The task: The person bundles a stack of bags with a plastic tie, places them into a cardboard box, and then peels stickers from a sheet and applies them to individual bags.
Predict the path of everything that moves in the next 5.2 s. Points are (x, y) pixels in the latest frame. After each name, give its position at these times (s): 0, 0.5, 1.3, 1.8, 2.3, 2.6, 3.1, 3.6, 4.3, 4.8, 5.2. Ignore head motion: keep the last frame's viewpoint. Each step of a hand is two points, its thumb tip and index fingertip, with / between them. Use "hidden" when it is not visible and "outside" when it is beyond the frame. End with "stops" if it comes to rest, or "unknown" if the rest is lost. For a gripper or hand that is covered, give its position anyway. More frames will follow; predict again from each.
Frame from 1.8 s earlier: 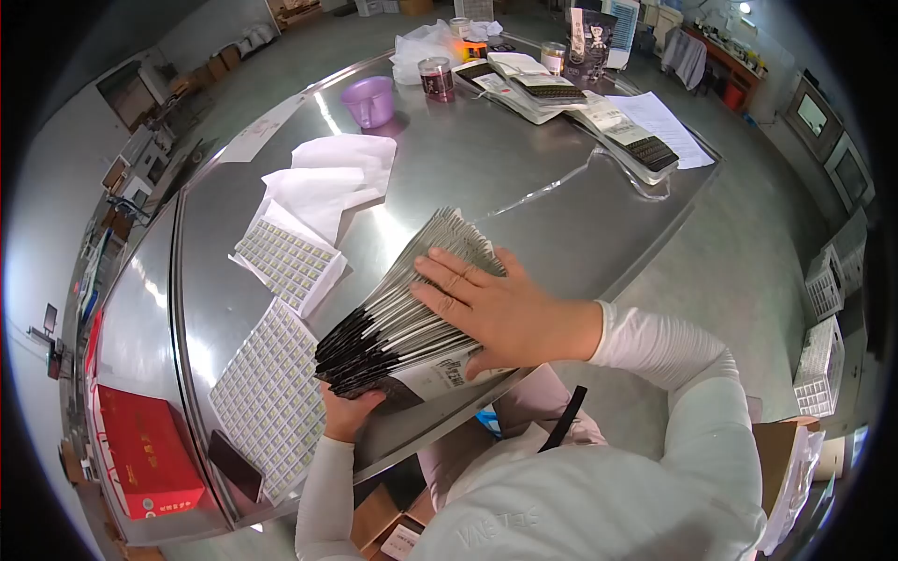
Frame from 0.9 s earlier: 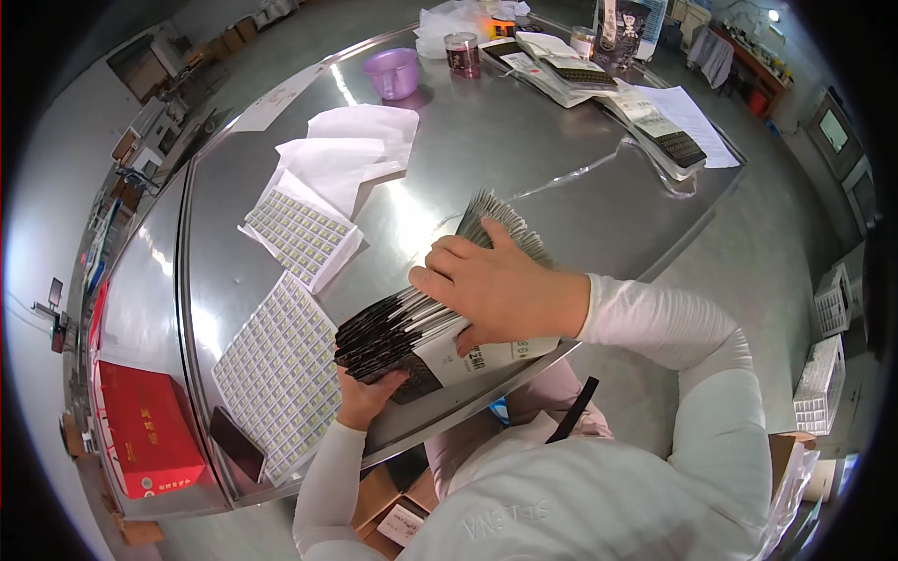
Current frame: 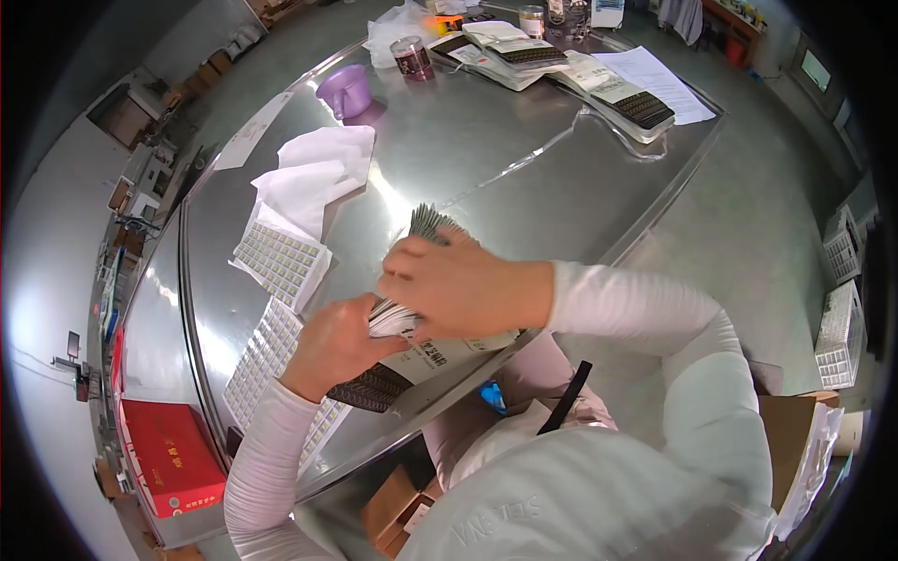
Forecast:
stack of white and black bags: (410, 316) (380, 289) (391, 299) (405, 295) (402, 298) (399, 306) (306, 334) (399, 339) (350, 271) (391, 297) (399, 340)
clear plastic tie: (540, 150) (540, 150) (540, 150) (540, 150) (554, 141) (547, 182) (542, 218) (532, 241) (412, 329) (341, 260) (360, 216)
left hand: (403, 344)/(375, 313) (368, 318)/(336, 307) (390, 325)/(358, 306) (412, 305)/(377, 281) (411, 302)/(378, 278) (406, 310)/(367, 289) (273, 355)/(278, 329) (359, 349)/(373, 336) (359, 274)/(331, 261) (399, 322)/(371, 295) (391, 369)/(373, 336)
right hand: (419, 333)/(390, 288) (467, 288)/(437, 198) (418, 300)/(389, 269) (414, 205)/(402, 180) (492, 197)/(492, 182) (486, 209)/(490, 205) (433, 254)/(427, 258) (406, 325)/(382, 287) (472, 393)/(469, 382) (212, 201)/(234, 171) (314, 104)/(319, 104)

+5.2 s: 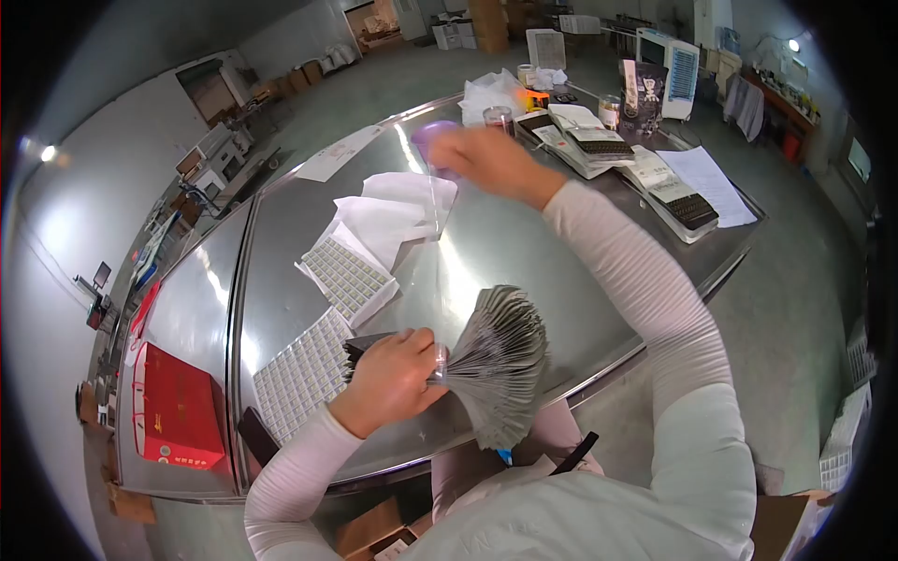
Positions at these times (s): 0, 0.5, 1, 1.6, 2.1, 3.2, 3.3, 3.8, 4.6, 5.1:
stack of white and black bags: (456, 365) (409, 326) (454, 328) (461, 320) (459, 320) (460, 320) (461, 321) (462, 332) (451, 337) (449, 336)
clear plastic tie: (439, 259) (425, 319) (457, 287) (449, 293) (450, 302) (462, 292) (455, 291) (475, 294) stops
left hand: (442, 387)/(437, 356) (412, 324)/(382, 320) (444, 282)/(450, 269) (440, 244)/(439, 227) (435, 313)/(434, 311) (452, 290)/(455, 289) (448, 290)/(447, 286) (416, 315)/(426, 306) (447, 287)/(441, 294) (443, 309)/(440, 317)
right hand: (436, 161)/(438, 161) (456, 360)/(457, 373) (474, 292)/(461, 295) (456, 300)/(451, 298) (455, 287)/(453, 293) (465, 289)/(462, 282) (466, 295)/(467, 288) (484, 308)/(492, 309) (460, 289)/(466, 304) (460, 303)/(457, 294)

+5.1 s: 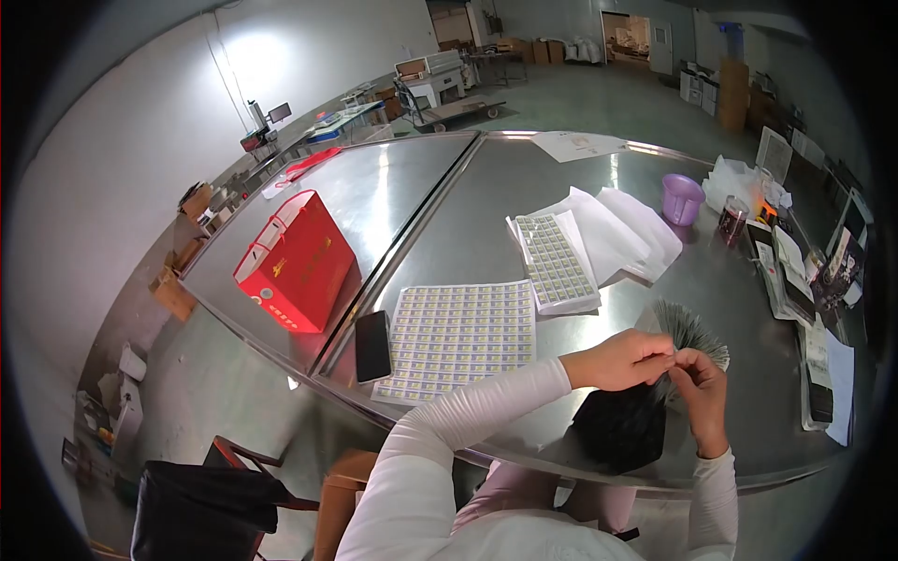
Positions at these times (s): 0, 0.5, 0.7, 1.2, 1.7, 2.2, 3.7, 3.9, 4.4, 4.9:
stack of white and black bags: (650, 388) (652, 387) (647, 388) (643, 382) (639, 378) (638, 380) (636, 382) (644, 392) (379, 432) outside
clear plastic tie: (671, 362) (671, 361) (659, 363) (641, 367) (644, 357) (651, 356) (647, 390) (664, 374) (376, 415) outside
left hand: (668, 365)/(658, 369) (675, 349)/(688, 335) (672, 352)/(677, 349) (663, 373)/(669, 373) (666, 364)/(671, 360) (669, 360)/(670, 358) (681, 368)/(653, 356) (670, 376)/(650, 352) (330, 427)/(340, 416) outside
right hand: (673, 367)/(674, 357) (675, 364)/(674, 361) (679, 363)/(678, 363) (675, 375)/(679, 370) (678, 376)/(686, 368) (687, 364)/(697, 357) (679, 419)/(687, 416) (657, 436)/(660, 431) (674, 423)/(676, 424) (450, 457)/(441, 450)

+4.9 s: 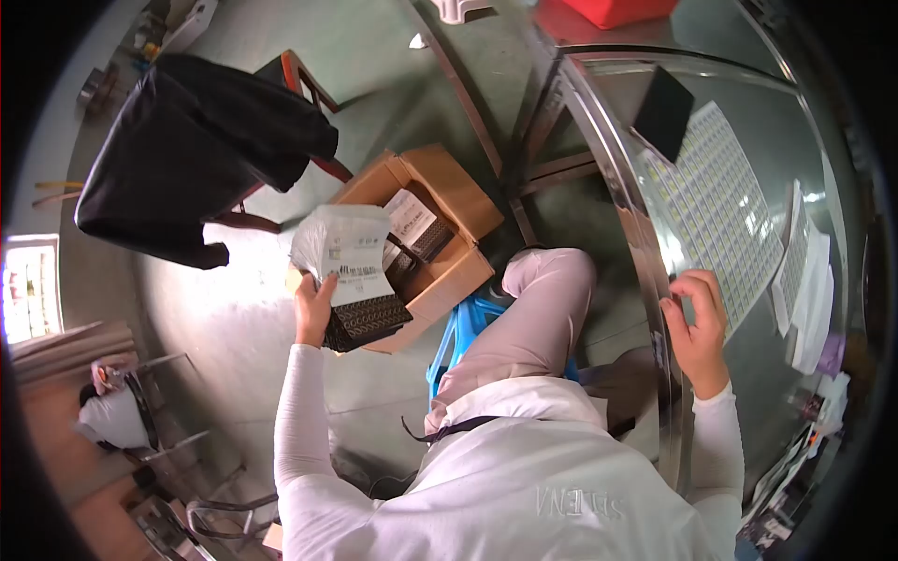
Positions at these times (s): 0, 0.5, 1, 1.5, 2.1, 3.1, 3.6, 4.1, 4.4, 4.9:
stack of white and black bags: (348, 278) (384, 257) (433, 221) (433, 233) stops
clear plastic tie: (354, 273) (386, 251) (409, 236) (428, 224) stops
stack of white and black bags: hidden hidden (376, 212) (376, 212) (372, 224) (373, 243) stops
left hand: (333, 277)/(325, 285) (370, 254)/(379, 236) (445, 194)/(441, 181) (423, 283)/(424, 288) (404, 252)/(399, 253) (392, 252)/(388, 253) (394, 230)/(391, 234) (399, 227)/(411, 234) (393, 244)/(384, 247) (391, 252)/(389, 252)
right hand: (668, 299)/(677, 288) (634, 244)/(641, 211) (634, 255)/(649, 213) (645, 241)/(645, 189) (630, 236)/(642, 172) (621, 201)/(626, 162) (626, 201)/(629, 165) (614, 201)/(616, 167) (624, 208)/(623, 176) (623, 203)/(616, 171)

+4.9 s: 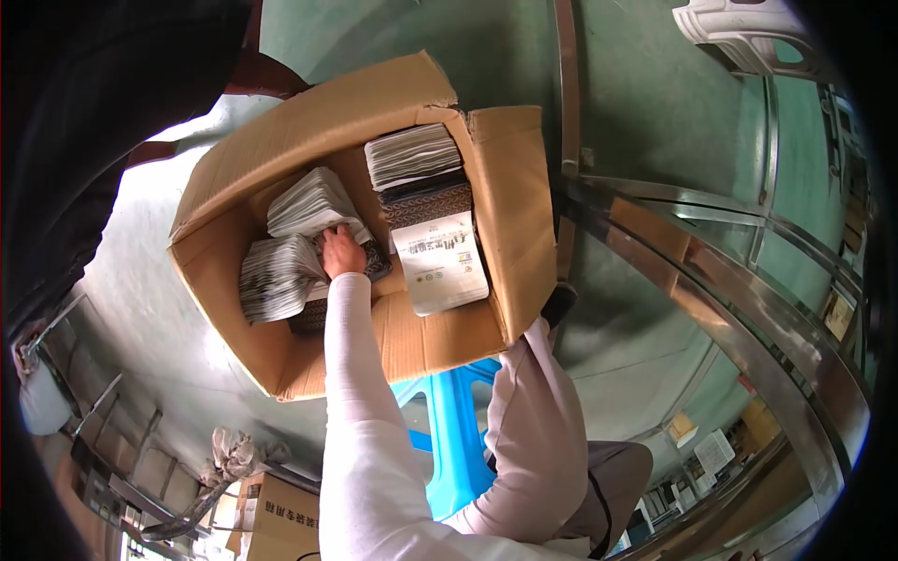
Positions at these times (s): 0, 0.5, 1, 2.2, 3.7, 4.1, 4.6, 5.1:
stack of white and black bags: (326, 220) (341, 219) (342, 230) (348, 238) (370, 296) (370, 296) hidden hidden
left hand: (347, 235)/(342, 231) (374, 246)/(371, 240) (382, 252)/(378, 239) (384, 240)/(374, 247) (458, 408)/(448, 391) (537, 515)/(542, 499) outside outside
right hand: (727, 560)/(749, 559) outside/(747, 559) (735, 554)/(746, 557) (740, 549)/(743, 554) outside outside outside outside

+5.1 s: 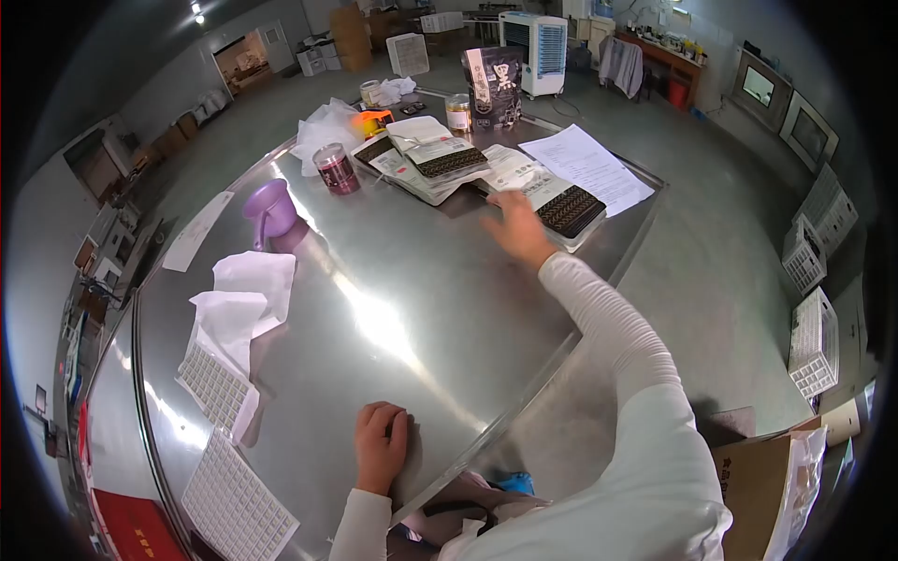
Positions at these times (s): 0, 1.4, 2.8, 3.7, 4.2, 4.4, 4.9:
stack of white and black bags: (547, 196) (477, 242) (324, 439) (319, 438) stops
clear plastic tie: hidden (485, 223) (335, 419) (313, 424) (316, 427) (343, 405) (318, 422)
left hand: (402, 416)/(400, 414) (391, 410)/(391, 410) (321, 432)/(318, 426) (282, 432)/(287, 436) (245, 434)/(241, 423) (313, 447)/(302, 435) (320, 442)/(312, 440)
right hand: (484, 218)/(492, 199) (503, 223)/(504, 221) (338, 424)/(324, 414) (316, 420)/(317, 418) (320, 388)/(323, 396) (333, 358)/(330, 370) (313, 401)/(301, 391)

